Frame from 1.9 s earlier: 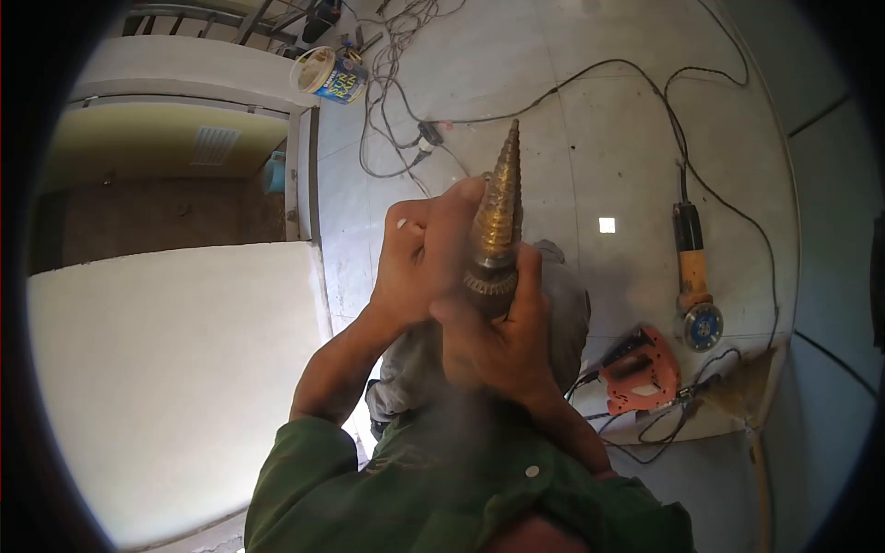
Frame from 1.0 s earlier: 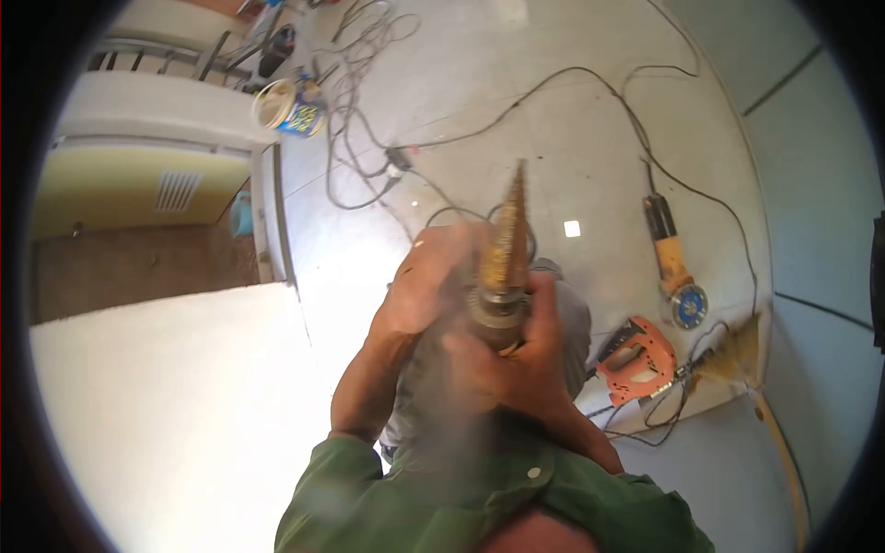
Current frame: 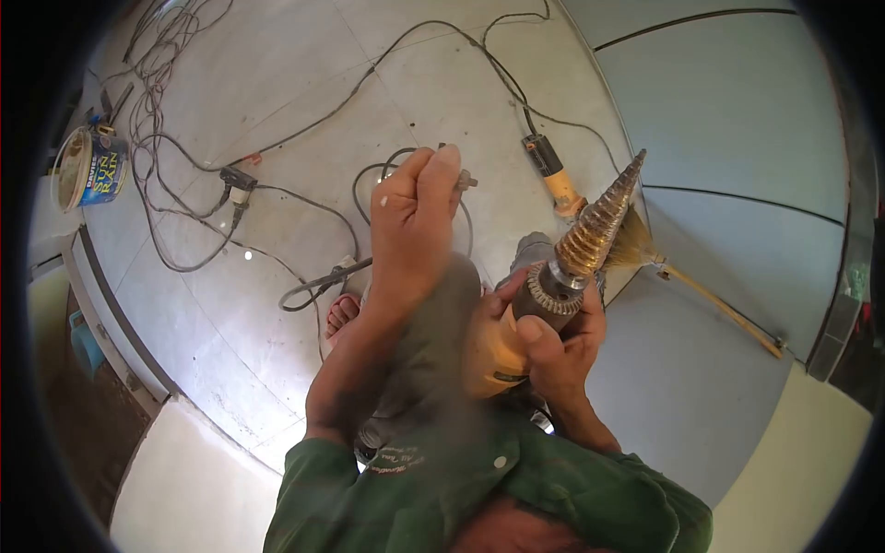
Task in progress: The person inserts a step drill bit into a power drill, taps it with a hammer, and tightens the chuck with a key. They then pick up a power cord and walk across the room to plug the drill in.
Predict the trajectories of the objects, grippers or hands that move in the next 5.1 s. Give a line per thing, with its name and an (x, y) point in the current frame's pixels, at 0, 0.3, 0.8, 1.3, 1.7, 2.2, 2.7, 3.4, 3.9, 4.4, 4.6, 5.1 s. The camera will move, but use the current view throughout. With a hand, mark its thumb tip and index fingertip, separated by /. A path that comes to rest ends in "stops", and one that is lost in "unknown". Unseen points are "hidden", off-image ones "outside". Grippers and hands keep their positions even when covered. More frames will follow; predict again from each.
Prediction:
orange power drill with step bit: (536, 311) (558, 327) (558, 353) (579, 373) (551, 379) (544, 376) (550, 275) (500, 246) (621, 37) hidden hidden hidden
metal chuck key: (459, 177) (484, 218) (572, 347) (569, 349) (535, 363) hidden hidden hidden hidden hidden hidden hidden
left hand: (448, 149)/(451, 198) (483, 231)/(491, 237) (576, 350)/(560, 368) (594, 345)/(568, 375) (553, 360)/(506, 354) (550, 386)/(508, 344) (551, 337)/(538, 293) (239, 244)/(235, 251) unknown
right hand: (540, 314)/(532, 268) (578, 341)/(548, 279) (541, 372)/(571, 297) (612, 341)/(567, 296) (563, 327)/(545, 300) (563, 344)/(544, 320) (531, 292)/(501, 259) (524, 162)/(526, 153) unknown

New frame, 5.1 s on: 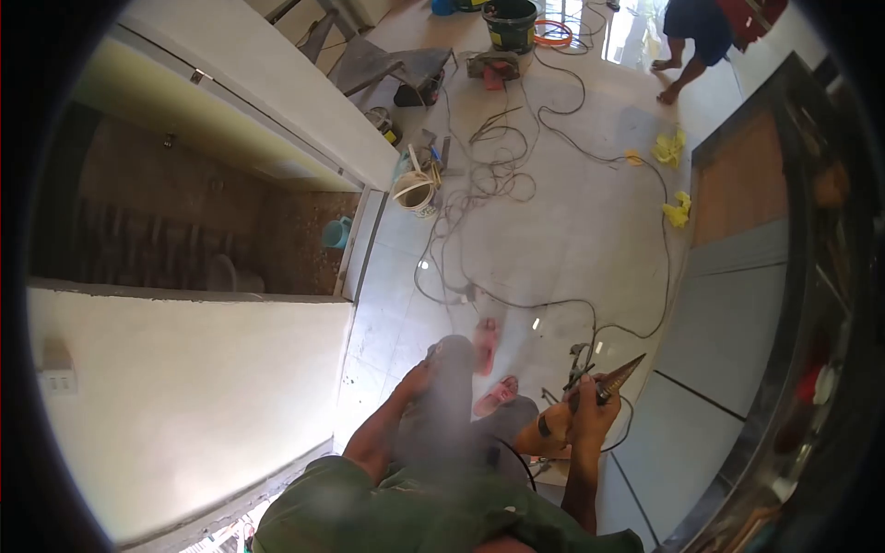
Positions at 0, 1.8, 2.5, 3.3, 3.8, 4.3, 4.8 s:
orange power drill with step bit: (563, 418) outside outside outside outside outside outside
left hand: (437, 371)/(431, 368) (543, 47)/(541, 51) outside unknown
right hand: (588, 376)/(591, 380) outside outside unknown

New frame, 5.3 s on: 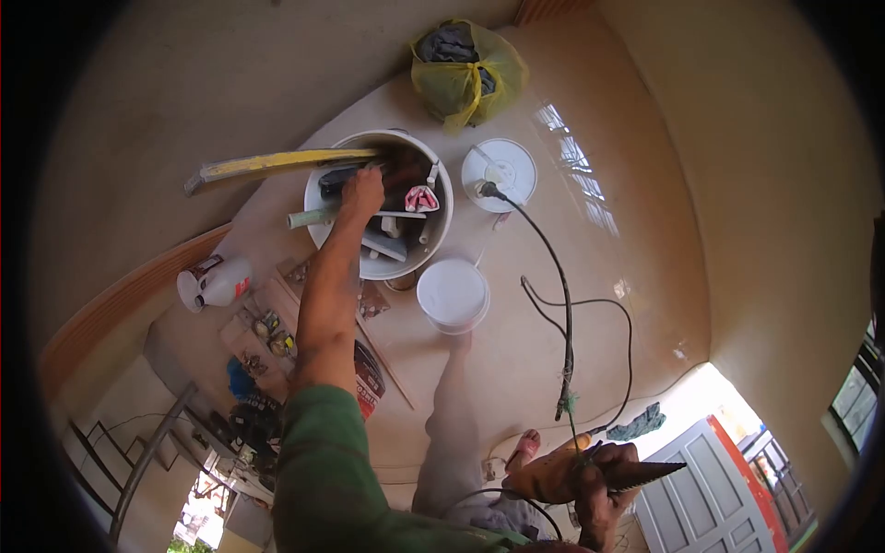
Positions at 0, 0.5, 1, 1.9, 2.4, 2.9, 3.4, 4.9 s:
orange power drill with step bit: (564, 474) (635, 494) outside outside outside outside outside outside
claw hammer: (346, 178) (358, 182) outside hidden hidden hidden hidden outside
left hand: (374, 185)/(371, 175) (351, 181)/(340, 178) outside unknown
right hand: (586, 470)/(603, 466) (669, 477)/(673, 463) (759, 549)/(760, 539) outside outside outside outside outside

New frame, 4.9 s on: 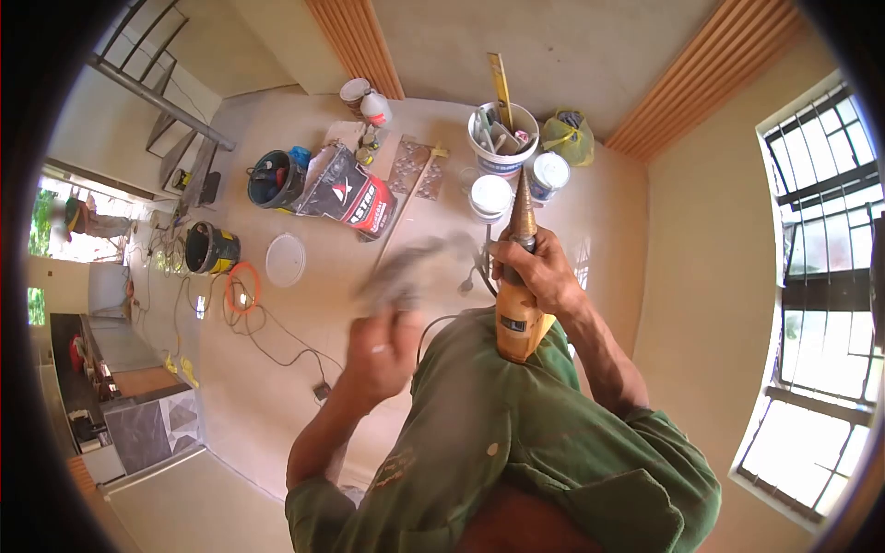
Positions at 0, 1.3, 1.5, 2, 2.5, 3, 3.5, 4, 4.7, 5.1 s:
orange power drill with step bit: (519, 293) (518, 298) (524, 301) (528, 296) (518, 290) (510, 287) (511, 309) (508, 307) (520, 314) (518, 323)
claw hammer: (400, 301) (427, 315) (373, 308) (450, 306) (417, 304) (390, 317) (425, 316) (423, 248) (465, 263) (444, 248)
left hand: (416, 316)/(405, 313) (427, 331)/(421, 332) (398, 317)/(407, 327) (435, 312)/(434, 315) (420, 317)/(422, 318) (407, 314)/(413, 298) (438, 318)/(429, 302) (456, 225)/(451, 225) (505, 237)/(503, 238) (484, 224)/(481, 231)
right hand: (497, 248)/(499, 254) (501, 251)/(504, 253) (507, 252)/(510, 256) (515, 242)/(516, 250) (503, 243)/(505, 250) (494, 235)/(498, 248) (504, 239)/(511, 244) (496, 242)/(499, 248) (514, 251)/(511, 245) (513, 273)/(520, 245)

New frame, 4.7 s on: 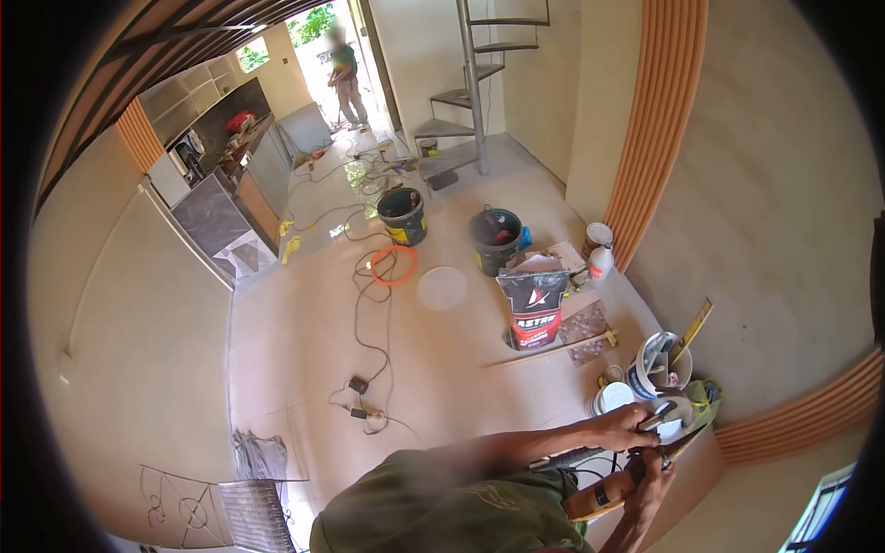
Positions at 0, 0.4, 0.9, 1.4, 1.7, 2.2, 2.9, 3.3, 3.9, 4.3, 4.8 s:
orange power drill with step bit: (615, 489) (612, 493) (613, 489) (622, 486) (605, 499) (589, 482) (587, 468) (576, 472) (584, 477) (586, 468) (586, 465)
metal chuck key: hidden hidden hidden (629, 427) (587, 422) (582, 443) (591, 435) (580, 440) (580, 437) (580, 435) (592, 424)
claw hammer: (622, 435) (621, 417) (612, 413) (604, 416) (567, 409) (567, 413) (573, 415) (562, 421) (565, 426) (566, 415) (569, 412)
left hand: (657, 440)/(652, 440) (655, 424)/(647, 426) (647, 419)/(637, 425) (633, 421)/(629, 419) (593, 415)/(587, 413) (584, 430)/(577, 426) (598, 424)/(592, 423) (591, 426)/(584, 427) (593, 428)/(589, 431) (596, 417)/(589, 419) (593, 420)/(589, 418)
right hand: (652, 452)/(649, 447) (644, 463)/(655, 451) (644, 470)/(653, 448) (652, 479)/(647, 458) (631, 499)/(631, 473) (591, 481)/(601, 456) (586, 446)/(606, 434) (570, 456)/(594, 436) (619, 445)/(598, 434) (632, 425)/(603, 417) (620, 430)/(600, 420)

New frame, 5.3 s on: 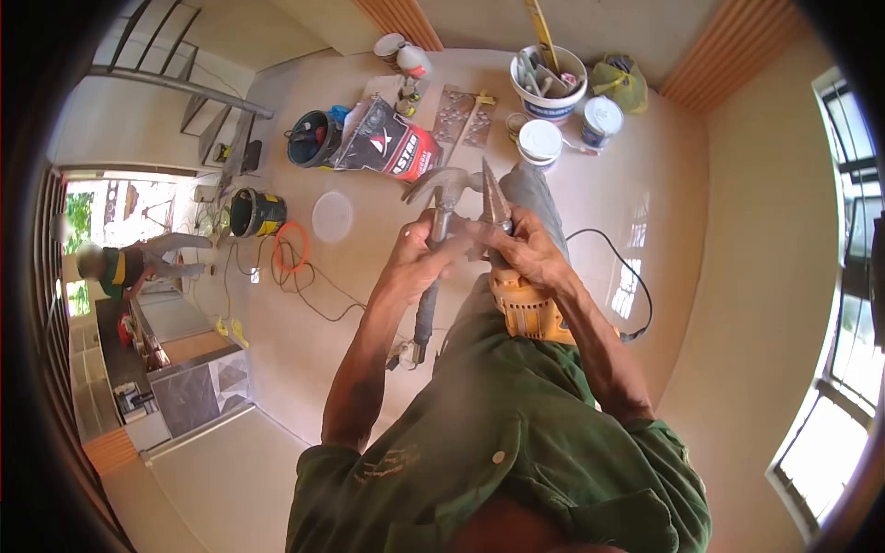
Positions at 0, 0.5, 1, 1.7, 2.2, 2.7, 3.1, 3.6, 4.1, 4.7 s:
orange power drill with step bit: (519, 283) (527, 310) (511, 300) (475, 297) (464, 297) (458, 304) (480, 307) (500, 298) (509, 283) (505, 282)
metal chuck key: (473, 238) (485, 247) (466, 248) (422, 257) (416, 258) (411, 269) (429, 269) (444, 258) (453, 240) (457, 246)
claw hammer: (436, 245) (444, 255) (380, 284) (358, 291) (296, 289) (322, 311) (328, 317) (397, 309) (356, 273) (404, 288)
left hand: (470, 235)/(466, 228) (477, 247)/(464, 248) (384, 287)/(371, 292) (352, 304)/(342, 314) (307, 300)/(309, 314) (328, 320)/(332, 329) (332, 328)/(336, 336) (385, 318)/(382, 328) (364, 291)/(361, 301) (405, 299)/(401, 301)
right hand: (473, 226)/(466, 223) (492, 240)/(492, 239) (469, 232)/(476, 234) (420, 248)/(433, 245) (414, 247)/(431, 248) (405, 259)/(422, 258) (426, 260)/(439, 257) (443, 245)/(454, 240) (458, 229)/(468, 225) (458, 226)/(464, 221)

